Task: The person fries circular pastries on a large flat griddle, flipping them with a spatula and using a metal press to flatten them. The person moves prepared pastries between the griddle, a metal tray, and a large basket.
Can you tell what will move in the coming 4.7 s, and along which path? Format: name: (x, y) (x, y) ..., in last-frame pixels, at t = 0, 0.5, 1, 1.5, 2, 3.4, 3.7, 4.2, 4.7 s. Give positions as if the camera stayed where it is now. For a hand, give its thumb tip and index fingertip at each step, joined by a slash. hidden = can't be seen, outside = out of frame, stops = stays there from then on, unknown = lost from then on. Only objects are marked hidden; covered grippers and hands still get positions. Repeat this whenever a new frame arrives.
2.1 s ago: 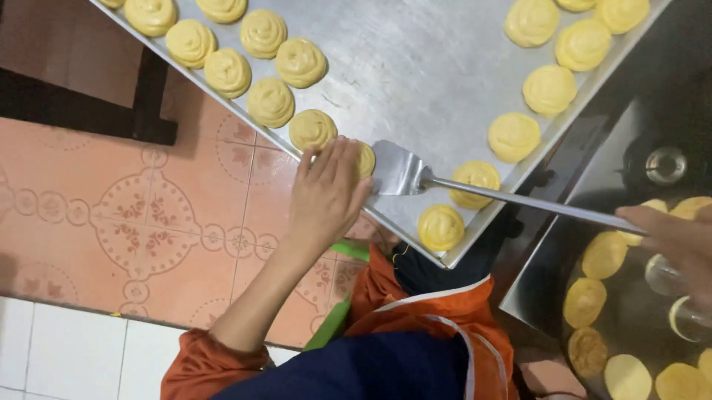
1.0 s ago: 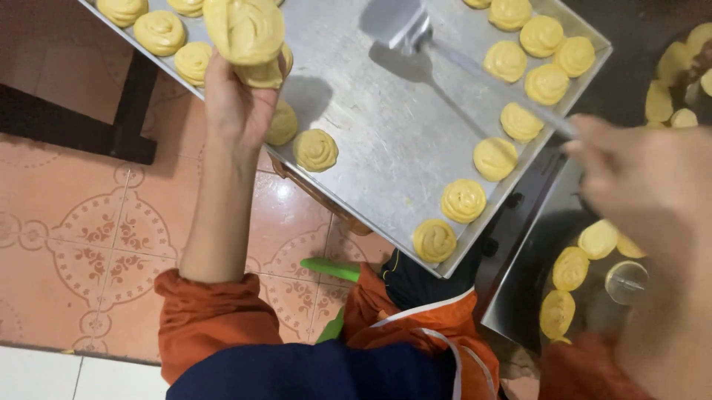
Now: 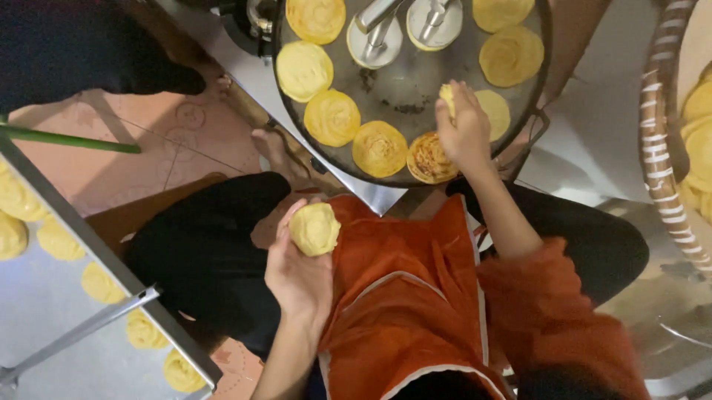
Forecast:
long metal spatula: (72, 337) (72, 337) (72, 337) (72, 337) (35, 358) (423, 124) (426, 128) (457, 143) (469, 142)
small yellow dough coil: (447, 98) (383, 97) stops
small yellow dough coil: (314, 229) (388, 170) (432, 77) (441, 81) stops
left hand: (284, 228)/(299, 200) (398, 201)/(385, 156) (333, 240)/(331, 203) (300, 287)/(304, 253) outside/(200, 392) (325, 238)/(322, 232) stops
right hand: (437, 104)/(449, 84) (413, 157)/(377, 152) (410, 91)/(410, 83) (377, 103)/(369, 93) (121, 302)/(122, 292) (487, 148)/(478, 135) (482, 152)/(488, 155) (519, 182)/(512, 171) (540, 177)/(534, 189)

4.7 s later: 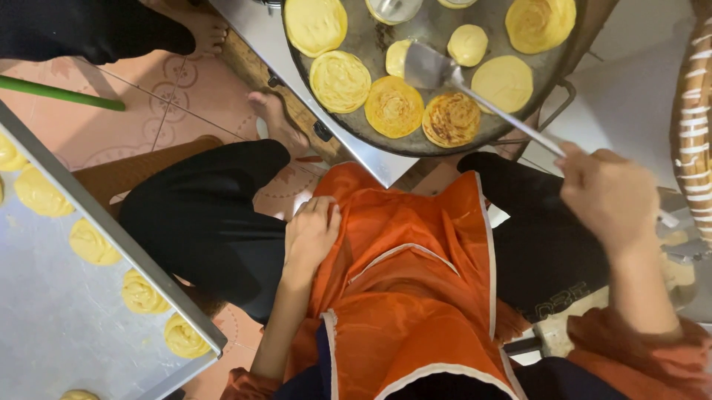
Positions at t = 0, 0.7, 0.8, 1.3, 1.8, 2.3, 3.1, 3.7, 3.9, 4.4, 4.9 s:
long metal spatula: (501, 113) (509, 130) (513, 134) (493, 132) (493, 136) (474, 151) (497, 153) (459, 124) (453, 111) (491, 139) (531, 146)
golden spiral pastry: (394, 107) (394, 107) (394, 107) (394, 107) (357, 102) (372, 93) (404, 130) (403, 121) (403, 121) (398, 117) (393, 119)
right hand: (571, 155)/(562, 167) (583, 162)/(579, 154) (590, 163)/(585, 160) (570, 166)/(566, 155) (557, 184)/(551, 168) (537, 193)/(530, 183) (594, 196)/(558, 182) (528, 181)/(513, 158) (525, 165)/(523, 170) (561, 202)/(557, 191) (626, 205)/(606, 175)

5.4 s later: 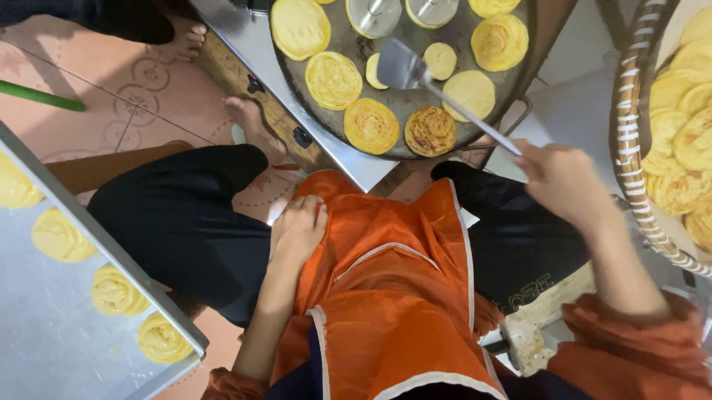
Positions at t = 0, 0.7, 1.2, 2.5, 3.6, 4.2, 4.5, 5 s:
long metal spatula: (456, 107) (416, 108) (408, 112) (496, 111) (507, 69) (495, 75) stops
flat yellow spiral pastry: (334, 80) (334, 69) (329, 75) (364, 74) stops
round metal press with handle: (432, 8) (432, 8) (432, 8) hidden outside outside outside outside
left hand: (322, 207)/(318, 204) (327, 209)/(323, 206) (325, 209)/(321, 206) (342, 149)/(346, 147) outside outside outside outside
right hand: (522, 165)/(514, 153) (477, 145)/(465, 136) (457, 165)/(453, 150) (525, 190)/(522, 173) (503, 153)/(503, 133) (499, 152)/(501, 133) (508, 147)/(508, 131) (514, 135)/(507, 120)

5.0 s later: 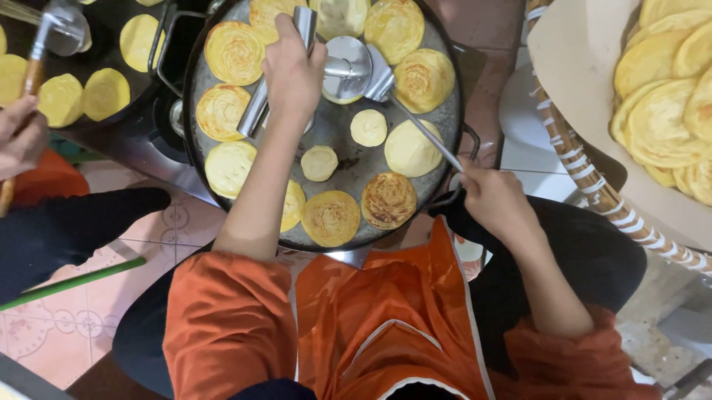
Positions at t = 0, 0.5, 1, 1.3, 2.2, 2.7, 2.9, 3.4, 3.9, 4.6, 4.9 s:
long metal spatula: (417, 123) (411, 112) (446, 125) (469, 113) (467, 109) (464, 112) (461, 109) (459, 110) (468, 141) (365, 194) (336, 168)
round metal press with handle: (337, 68) (325, 49) (322, 136) (360, 123) (359, 120) (359, 121) (360, 121) (360, 122) (352, 120) stops
round metal press with handle: (256, 113) (256, 113) (256, 113) (256, 113) (256, 113) (256, 113) (256, 113) (256, 113) (256, 113) (240, 119) (228, 139)
lightly browned spiral pastry: hidden hidden hidden hidden hidden hidden hidden hidden hidden (228, 140) (197, 136)
left hand: (311, 47)/(295, 35) (298, 45)/(277, 36) (302, 127)/(284, 109) (346, 105)/(333, 92) (344, 104)/(334, 91) (343, 103)/(334, 88) (344, 103)/(335, 87) (346, 103)/(335, 87) (341, 73)/(313, 52) (218, 120)/(195, 106) (213, 147)/(191, 129)
right hand: (468, 179)/(459, 160) (468, 173)/(457, 147) (503, 193)/(496, 163) (517, 199)/(517, 173) (504, 193)/(506, 169) (501, 195)/(503, 170) (501, 195)/(502, 169) (501, 196)/(502, 172) (519, 244)/(520, 215) (417, 269)/(413, 241) (389, 242)/(385, 216)

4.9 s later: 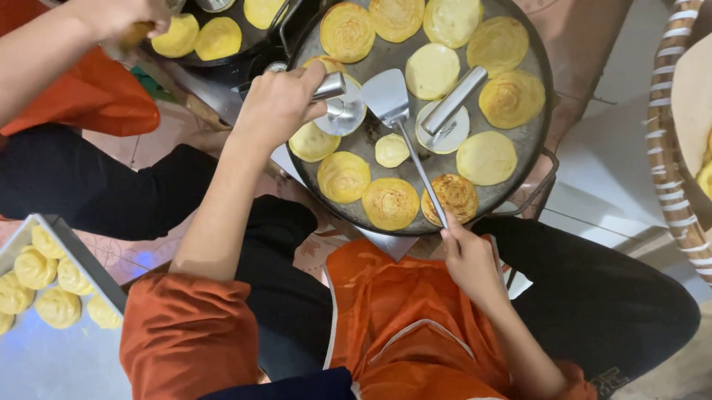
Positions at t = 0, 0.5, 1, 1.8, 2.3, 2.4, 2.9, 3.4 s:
long metal spatula: (414, 156) (430, 156) (431, 160) (414, 161) (413, 137) (413, 129) (423, 126) (427, 142)
round metal press with handle: (334, 100) (350, 89) (363, 82) (391, 107) (336, 164) (320, 161) (306, 191) (334, 138)
lightly browned spiral pastry: (356, 84) (356, 84) (356, 84) (381, 67) (377, 76) (371, 76) (367, 89) (367, 89)
left hand: (316, 104)/(308, 81) (336, 100)/(322, 74) (347, 96)/(341, 65) (378, 134)/(384, 116) (318, 199)/(299, 176) (304, 197)/(285, 170) (286, 218)/(262, 197) (318, 134)/(299, 119)
right hand: (447, 236)/(446, 213) (455, 229)/(455, 206) (457, 238)/(458, 209) (431, 208)/(429, 190) (432, 207)/(435, 178) (439, 205)/(439, 172) (445, 208)/(447, 170) (459, 239)/(455, 197)

